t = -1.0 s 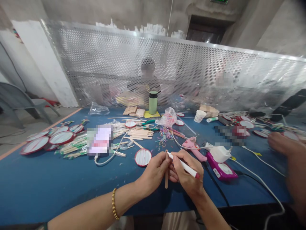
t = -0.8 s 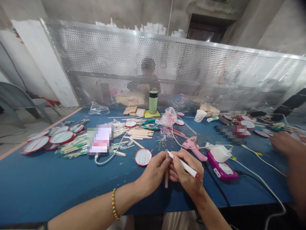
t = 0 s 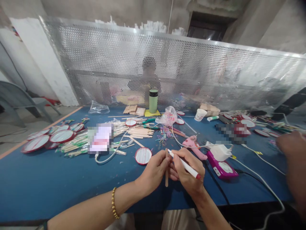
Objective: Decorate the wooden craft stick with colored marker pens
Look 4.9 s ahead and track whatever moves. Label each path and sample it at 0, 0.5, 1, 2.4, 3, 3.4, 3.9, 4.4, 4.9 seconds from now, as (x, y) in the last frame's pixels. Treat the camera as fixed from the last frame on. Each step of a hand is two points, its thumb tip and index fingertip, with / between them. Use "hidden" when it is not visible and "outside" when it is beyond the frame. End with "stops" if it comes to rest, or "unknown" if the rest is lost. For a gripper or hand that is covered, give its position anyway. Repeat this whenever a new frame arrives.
white marker with red end: (184, 164) (183, 164) (183, 164) (183, 166) (179, 165) (162, 126) (124, 117) stops
left hand: (176, 156)/(172, 161) (176, 155)/(170, 162) (176, 155)/(172, 161) (175, 154)/(170, 160) (174, 154)/(170, 159) (175, 158)/(173, 165) (169, 159)/(171, 159) (168, 158)/(168, 156) (172, 160)/(170, 160)
right hand: (175, 154)/(170, 155) (174, 155)/(170, 156) (175, 155)/(170, 156) (174, 156)/(169, 155) (172, 155)/(168, 155) (152, 129)/(153, 130) (163, 116)/(166, 123) (189, 162)/(182, 159) (187, 162)/(181, 159)

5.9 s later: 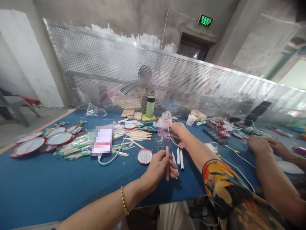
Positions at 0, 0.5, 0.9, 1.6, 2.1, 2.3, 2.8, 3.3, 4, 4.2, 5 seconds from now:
wooden craft stick: (167, 163) (159, 147) (163, 151) (165, 148) (162, 148) (165, 158) (163, 166) stops
pink marker pen: (175, 137) (176, 141) (176, 141) (195, 136) (200, 137) (191, 141) (184, 158) (180, 159) stops
left hand: (173, 158)/(171, 156) (170, 145)/(167, 152) (177, 151)/(168, 160) (169, 151)/(169, 157) (170, 139)/(169, 145) (172, 147)/(170, 151) (171, 154)/(170, 161) (170, 154)/(168, 160) (172, 155)/(169, 162) stops

